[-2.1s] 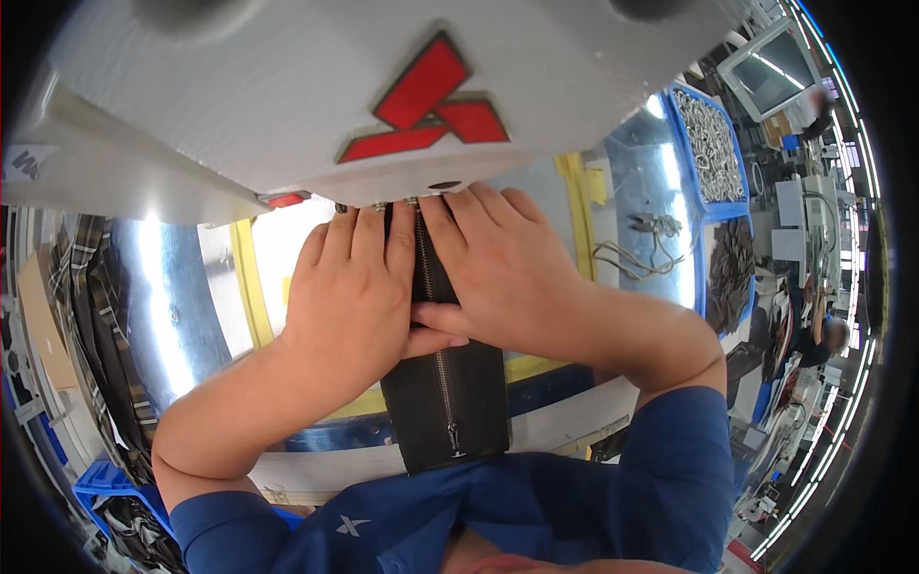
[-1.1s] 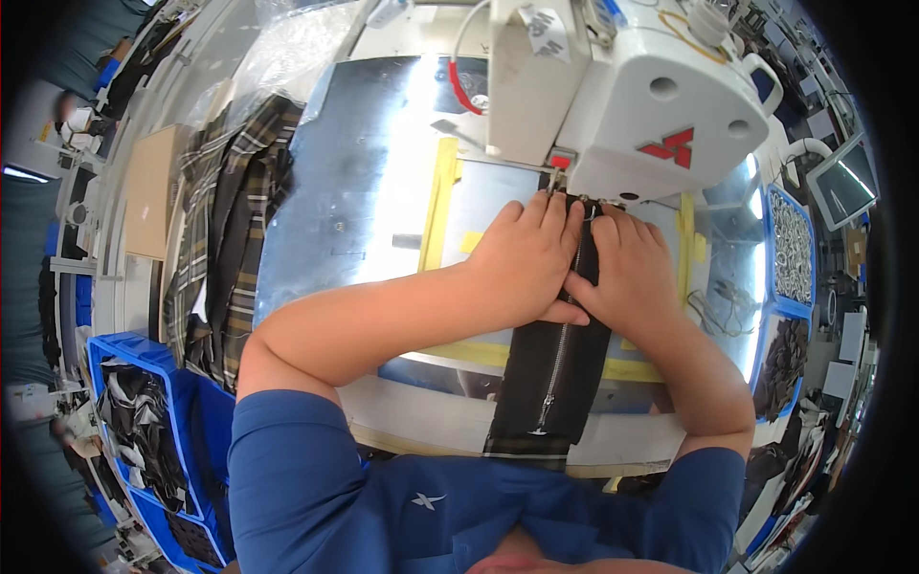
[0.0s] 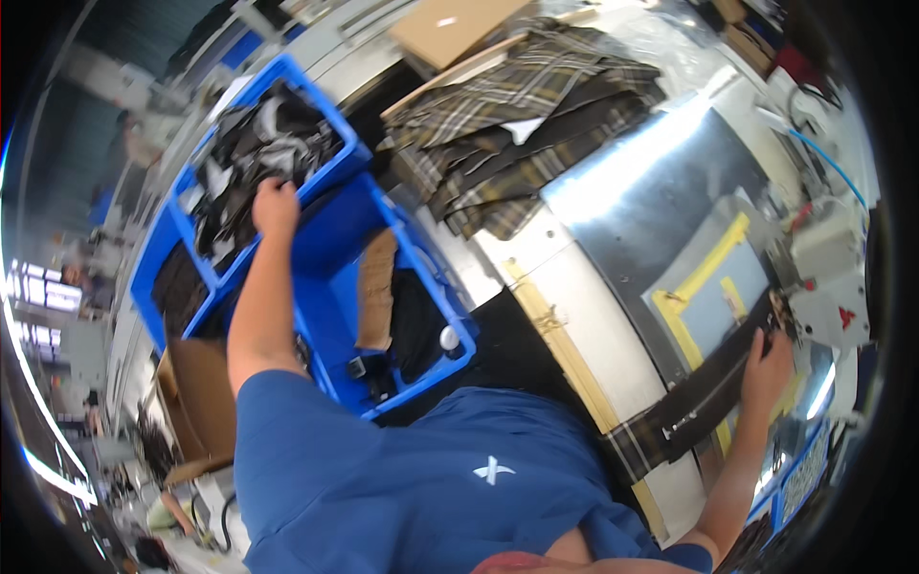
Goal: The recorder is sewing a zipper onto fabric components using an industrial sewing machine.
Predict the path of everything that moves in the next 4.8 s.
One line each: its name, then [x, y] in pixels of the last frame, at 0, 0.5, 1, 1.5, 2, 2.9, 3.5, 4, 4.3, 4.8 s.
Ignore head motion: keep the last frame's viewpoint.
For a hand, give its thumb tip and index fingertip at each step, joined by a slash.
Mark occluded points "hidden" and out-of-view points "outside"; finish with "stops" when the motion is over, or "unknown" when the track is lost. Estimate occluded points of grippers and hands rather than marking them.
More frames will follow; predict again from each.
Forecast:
right hand: [760, 330]/[769, 337] [821, 377]/[818, 388] [822, 448]/[827, 454] unknown

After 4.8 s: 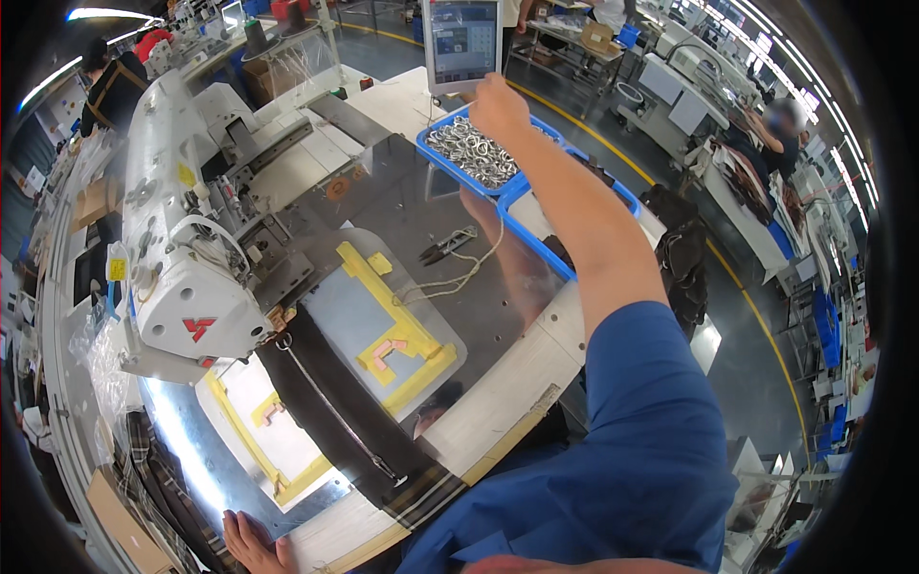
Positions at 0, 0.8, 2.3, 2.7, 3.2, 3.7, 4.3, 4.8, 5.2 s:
stack of gray-lined zipper pouches: hidden hidden hidden [238, 573] [283, 536] [281, 490] [253, 529] [278, 555] [181, 449]
gray-lined zipper pouch: hidden hidden hidden hidden hidden outside outside [275, 554] [178, 444]
left hand: [282, 535]/[240, 516] outside unknown
right hand: [476, 103]/[481, 96] [348, 351]/[356, 341] [351, 276]/[360, 272] [286, 503]/[268, 484] [288, 526]/[265, 509] [280, 483]/[263, 454] [254, 531]/[243, 510] [280, 556]/[259, 531] [176, 419]/[175, 423]

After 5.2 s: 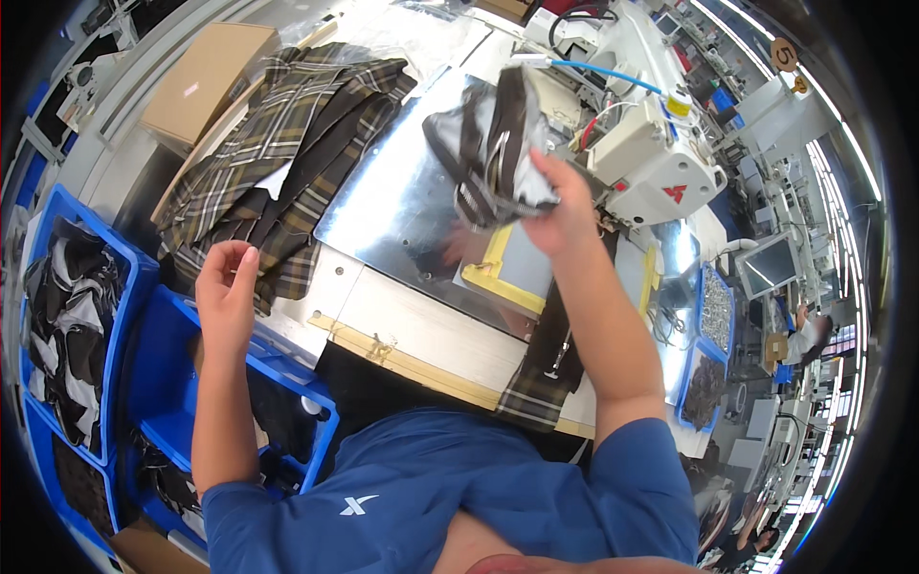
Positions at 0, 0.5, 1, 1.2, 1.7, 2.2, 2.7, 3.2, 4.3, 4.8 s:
stack of gray-lined zipper pouches: [488, 151] [446, 136] stops
gray-lined zipper pouch: [491, 146] [461, 123] [461, 123] [461, 123] [461, 123] [461, 123] [461, 123] [461, 123] hidden hidden
bunch of brown pouches with gray lining: hidden hidden [85, 296] [89, 293] [59, 276] [345, 295] [405, 302] [429, 292] [488, 143] [468, 108]
left hand: [251, 251]/[249, 250] [125, 301]/[125, 307] [106, 295]/[73, 288] [113, 301]/[81, 284] [59, 298]/[47, 286] [319, 269]/[333, 235] [382, 256]/[392, 241] [366, 268]/[358, 224] [391, 269]/[373, 238] [409, 282]/[395, 256]
right hand: [534, 148]/[511, 142] [485, 183]/[497, 167] [489, 186]/[498, 171] [487, 187]/[496, 171] [487, 188]/[494, 175] [403, 320]/[380, 282] [456, 315]/[435, 265] [443, 333]/[443, 259] [519, 159]/[514, 136] [479, 112]/[493, 112]

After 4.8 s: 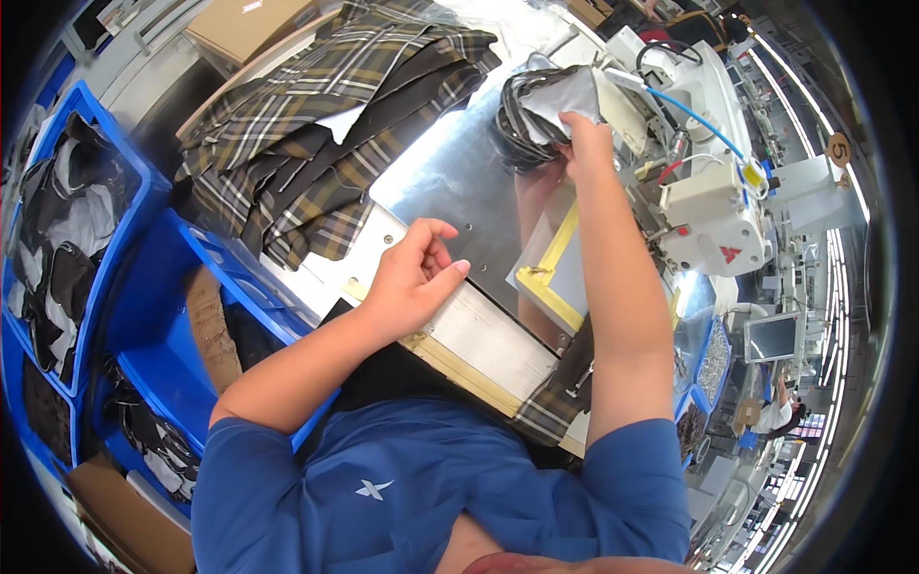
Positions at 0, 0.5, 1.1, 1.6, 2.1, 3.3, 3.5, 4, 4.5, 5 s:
bunch of white-lined zipper pouches: hidden hidden hidden [51, 273] [48, 272] [407, 291] [401, 264] [412, 255] [481, 260] [485, 264]
left hand: [463, 269]/[454, 238] [239, 199]/[231, 197] [49, 289]/[34, 296] [77, 271]/[68, 284] [69, 268]/[63, 278] [72, 293]/[71, 301] [46, 244]/[49, 256] [413, 312]/[410, 306] [123, 187]/[120, 193] [70, 172]/[67, 170]
right hand: [561, 113]/[571, 117] [534, 169]/[535, 170] [513, 175]/[514, 178] [511, 174]/[511, 180] [509, 174]/[510, 181] [436, 283]/[427, 244] [435, 251]/[425, 226] [473, 236]/[440, 220] [512, 265]/[508, 227] [511, 266]/[509, 231]

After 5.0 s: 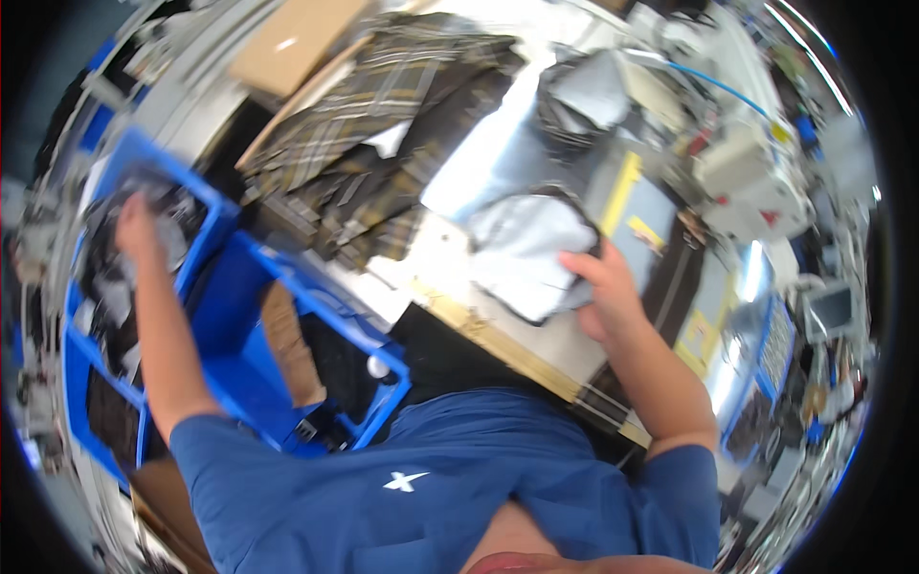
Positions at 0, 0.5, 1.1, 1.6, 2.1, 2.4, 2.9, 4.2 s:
bunch of white-lined zipper pouches: [533, 254] [525, 233] [550, 244] [549, 242] [562, 232] [543, 223] [584, 54] [584, 75]
brown pouch with metal zipper: [151, 208] [533, 189] [543, 182] [536, 175] [574, 220] [554, 218] [585, 51] hidden
left hand: [129, 211]/[126, 209] [449, 211]/[488, 196] [494, 205]/[478, 207] [499, 212]/[483, 205] [530, 269]/[529, 252] [523, 299]/[551, 286] [495, 236]/[478, 203] [244, 413]/[234, 424]
right hand: [557, 253]/[553, 220] [578, 205]/[540, 212] [594, 225]/[557, 224] [577, 239]/[562, 230] [611, 205]/[571, 212] [563, 239]/[562, 217] [604, 79]/[607, 85] [645, 220]/[639, 211]

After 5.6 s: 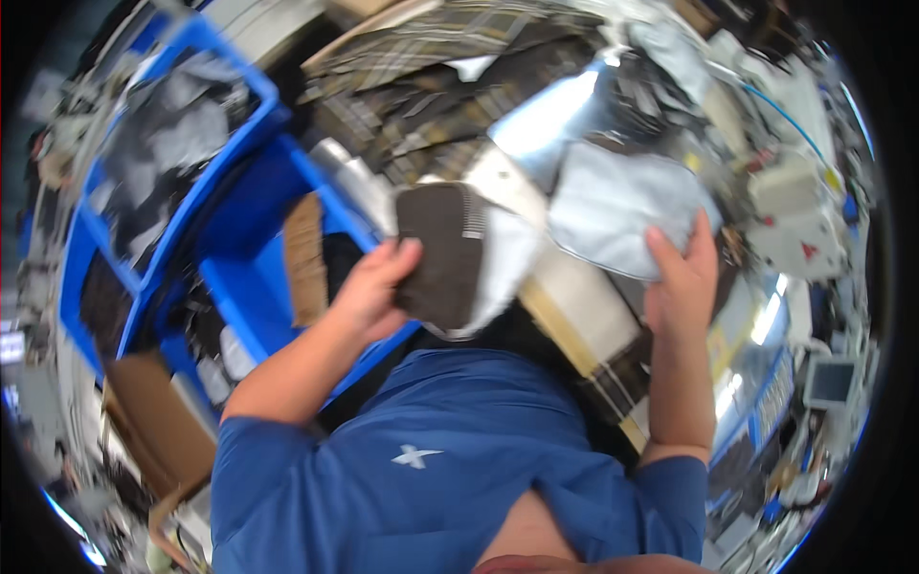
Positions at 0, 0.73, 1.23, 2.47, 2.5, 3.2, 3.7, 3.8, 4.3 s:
white-lined pouch: [629, 208] [524, 255] [610, 242] hidden hidden hidden hidden hidden hidden
dark brown zipper pouch: [452, 258] [455, 229] [559, 264] [777, 328] [782, 333] [774, 331] stops
white-lined pouch: hidden hidden hidden [215, 348] [214, 347] [233, 372] [241, 398] stops
left hand: [419, 243]/[443, 230] [414, 220]/[453, 213] [423, 266]/[421, 233] [212, 364]/[200, 360] [206, 363]/[196, 358] [260, 398]/[256, 385] [196, 378]/[201, 364] [219, 398]/[222, 390] [266, 409]/[253, 407]
right hand: [649, 231]/[663, 188] [544, 269]/[548, 241] [596, 289]/[629, 234] [798, 341]/[793, 340] [801, 341]/[797, 339] [804, 322]/[802, 316] [801, 306]/[799, 298] [799, 306]/[797, 298] [799, 315]/[796, 305]

